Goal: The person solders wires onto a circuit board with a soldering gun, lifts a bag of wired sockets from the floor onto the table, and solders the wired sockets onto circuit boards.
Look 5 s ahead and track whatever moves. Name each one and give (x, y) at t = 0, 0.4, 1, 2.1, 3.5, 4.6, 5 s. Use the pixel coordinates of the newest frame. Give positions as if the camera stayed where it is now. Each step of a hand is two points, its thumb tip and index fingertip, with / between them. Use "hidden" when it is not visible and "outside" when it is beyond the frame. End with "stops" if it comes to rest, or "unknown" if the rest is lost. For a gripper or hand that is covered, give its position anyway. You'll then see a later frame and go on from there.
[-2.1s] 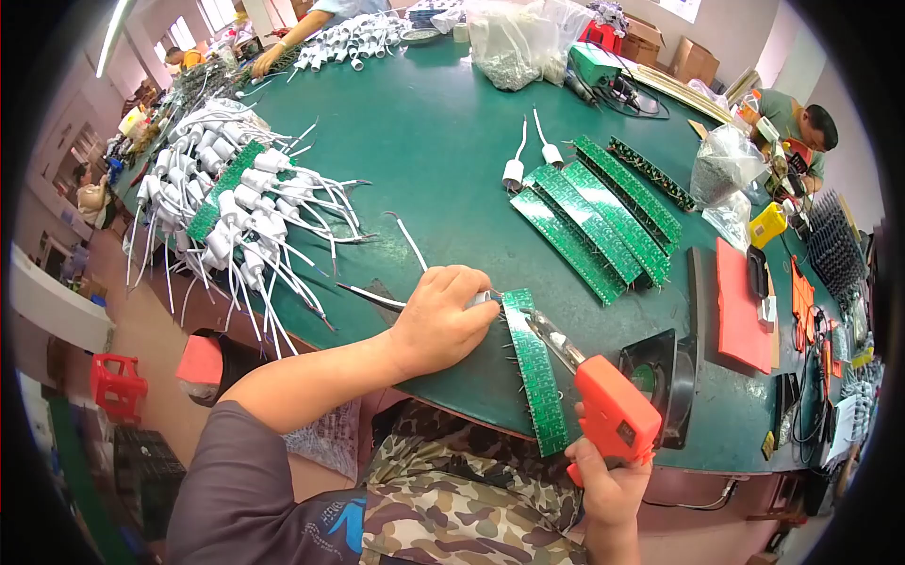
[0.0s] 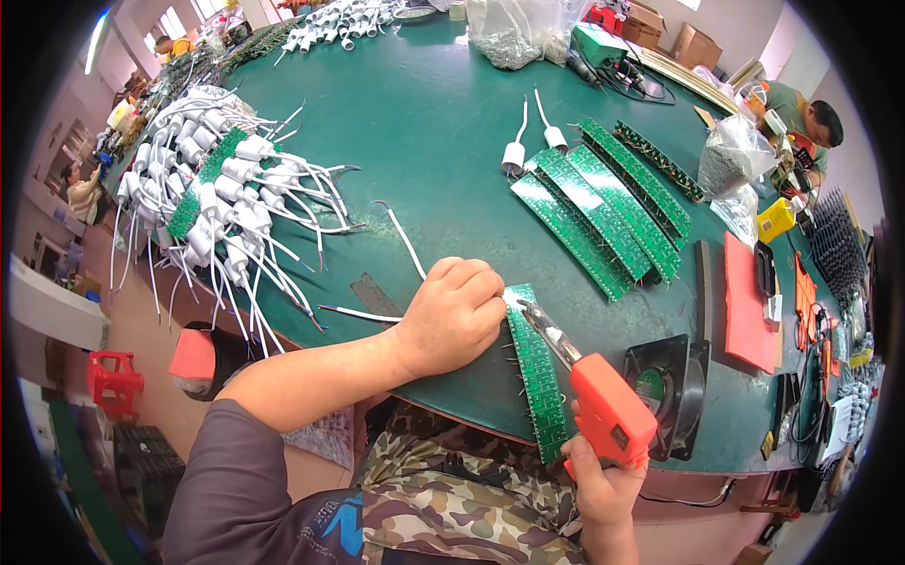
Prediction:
orange soldering gun: (605, 401) (606, 402) (607, 407) (590, 400) (608, 409) (659, 460) (663, 460)
white wired lamp socket: (513, 157) (513, 157) (513, 157) (513, 157) (513, 157) (512, 163) (526, 140)
right hand: (574, 445)/(592, 408) (573, 447)/(591, 409) (574, 452)/(594, 411) (559, 441)/(578, 412) (574, 450)/(591, 413) (600, 492)/(625, 449) (608, 510)/(641, 472)

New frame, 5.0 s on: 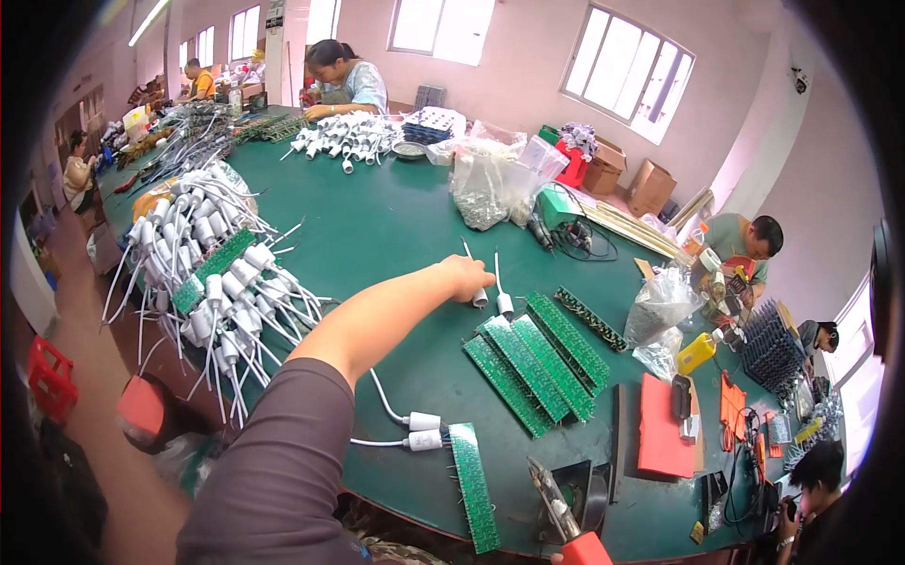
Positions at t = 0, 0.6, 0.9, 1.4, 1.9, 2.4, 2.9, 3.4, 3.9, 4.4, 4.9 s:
orange soldering gun: (581, 548) (575, 519) outside outside (750, 537) (709, 525) hidden hidden hidden hidden hidden
white wired lamp socket: (479, 297) (467, 291) (460, 288) stops
white wired lamp socket: (505, 304) (478, 301) (475, 289) stops
left hand: (468, 299)/(487, 291) (468, 304)/(490, 292) (429, 346)/(458, 321) (399, 432)/(419, 417) (372, 477)/(376, 474) (364, 463)/(363, 463) (404, 483)/(395, 482) (387, 471)/(376, 478) (261, 527)/(263, 529) (242, 531)/(243, 534) (241, 542)/(245, 544)
right hand: outside/(563, 558) outside/(568, 556) outside/(561, 552) outside (743, 550)/(743, 540) (723, 525)/(718, 515) (645, 459)/(638, 447) outside outside outside (283, 558)/(279, 548)

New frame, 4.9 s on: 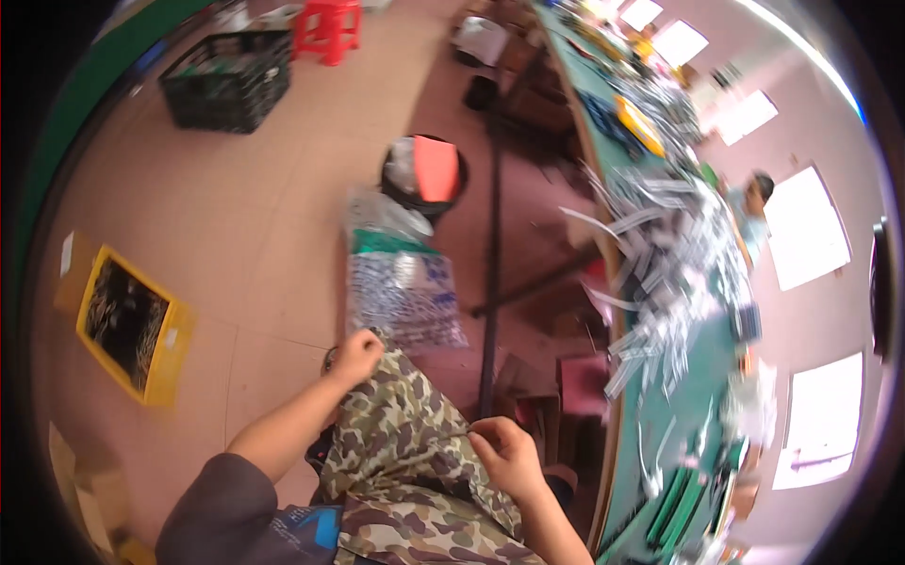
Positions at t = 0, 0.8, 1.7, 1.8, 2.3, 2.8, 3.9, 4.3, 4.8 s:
clear plastic bag of wired sockets: (400, 282) (387, 288) (388, 292) (412, 318) (476, 397) (481, 407) (434, 394) (441, 406) (465, 401)
left hand: (382, 346)/(379, 349) (347, 382)/(344, 377) (373, 341)/(348, 318) (397, 310)/(351, 270) (503, 327)/(506, 331) (522, 337)/(523, 336) (456, 381)/(449, 369) (458, 376)/(461, 362) (480, 364)/(479, 350)
right hand: (471, 438)/(477, 428) (399, 220)/(400, 212) (415, 339)/(418, 328) (427, 401)/(429, 388) (459, 485)/(460, 466) (482, 460)/(485, 446) unknown

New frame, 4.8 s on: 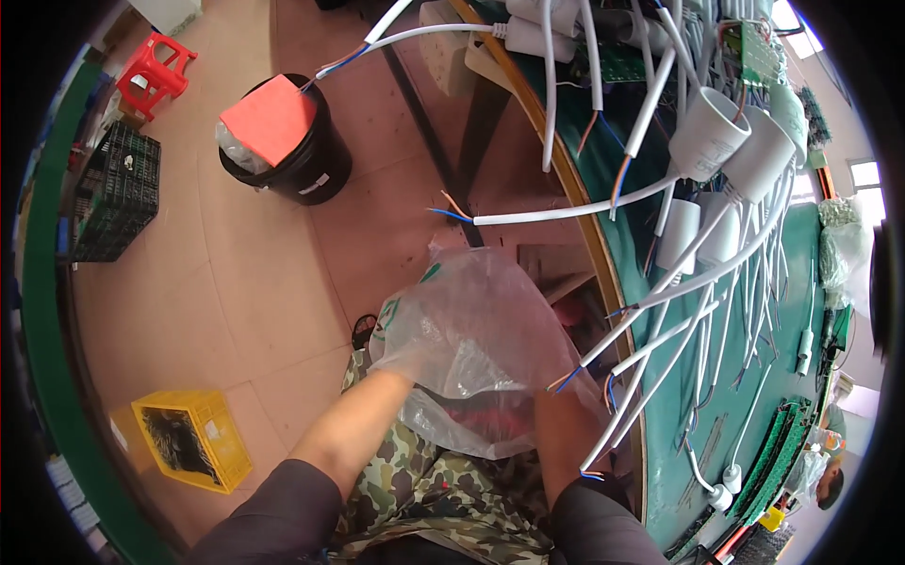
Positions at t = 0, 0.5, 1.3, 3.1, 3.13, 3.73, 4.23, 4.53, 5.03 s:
clear plastic bag of wired sockets: (478, 353) (481, 354) (486, 370) (467, 353) (477, 350) (475, 342) (378, 376) (186, 397) hidden
left hand: (446, 336)/(442, 312) (434, 331)/(431, 310) (484, 357)/(461, 303) (405, 295)/(415, 249) (422, 294)/(436, 255) (410, 265)/(421, 274) (279, 277)/(300, 281) (124, 333)/(136, 335) unknown

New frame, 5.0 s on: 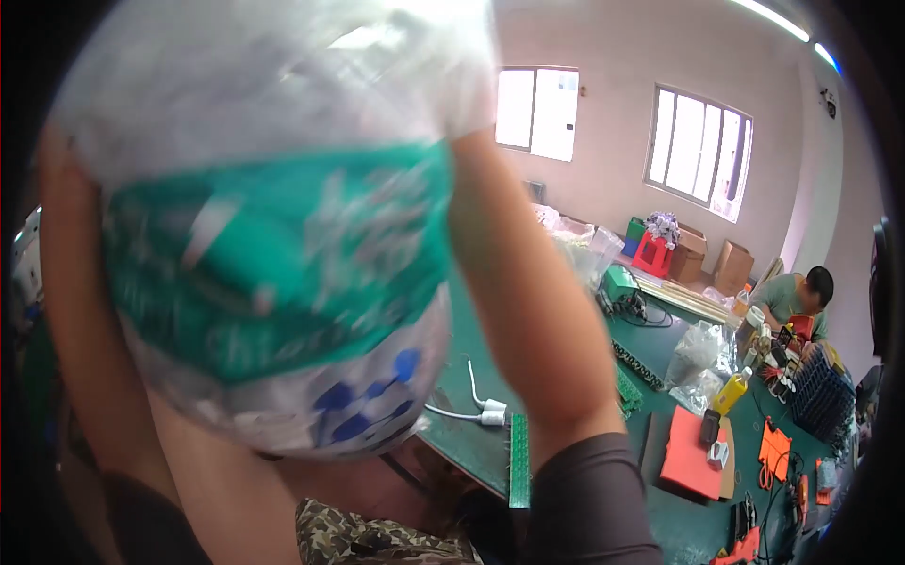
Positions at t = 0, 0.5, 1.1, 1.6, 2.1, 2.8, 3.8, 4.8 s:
clear plastic bag of wired sockets: (276, 226) (501, 193) (461, 240) (478, 295) (475, 300) (496, 304) (489, 294) (497, 296)
left hand: (102, 135)/(118, 116) (364, 65)/(390, 57) (398, 203)/(412, 198) (431, 270)/(446, 262) (436, 299)/(448, 295) (421, 324)/(423, 325) (474, 345)/(475, 334) (459, 256)/(463, 258)
right hand: (397, 79)/(398, 64) (563, 98)/(560, 86) (548, 168)/(543, 168) (554, 317)/(551, 314) (528, 311)/(527, 305) (558, 308)/(563, 298) (532, 381)/(533, 344) (556, 300)/(544, 294)

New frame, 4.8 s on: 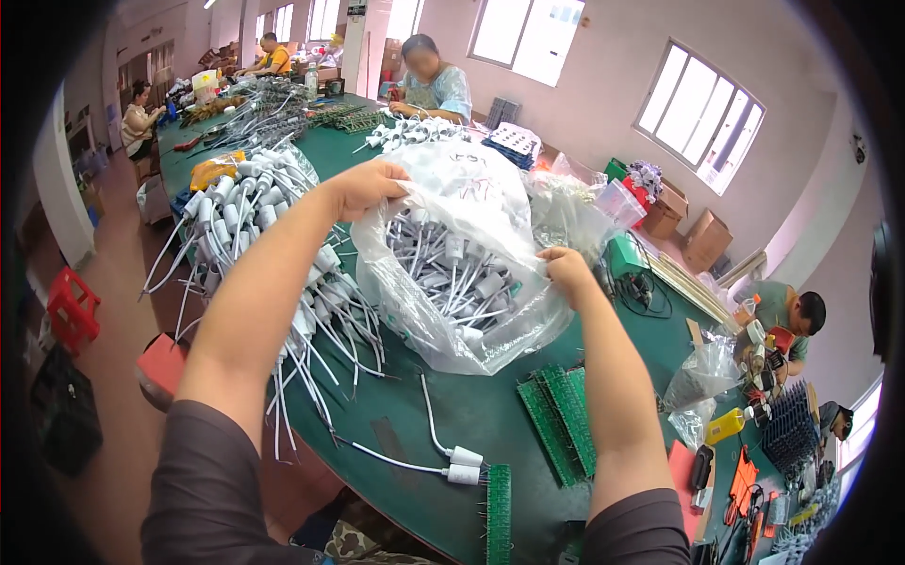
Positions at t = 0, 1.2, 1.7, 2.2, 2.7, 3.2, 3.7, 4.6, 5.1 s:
white wired lamp socket: hidden hidden hidden hidden hidden hidden (452, 347) (485, 475) (460, 469)
left hand: (410, 198)/(415, 201) (438, 242)/(430, 207) (405, 348)/(410, 321) (441, 476)/(468, 440) (445, 485)/(459, 447) (479, 389)/(481, 370) (427, 364)/(441, 344) (465, 480)/(491, 471) (458, 492)/(461, 488)
right hand: (543, 273)/(527, 260) (454, 371)/(455, 364) (445, 379)/(439, 340) outside outside outside outside outside outside

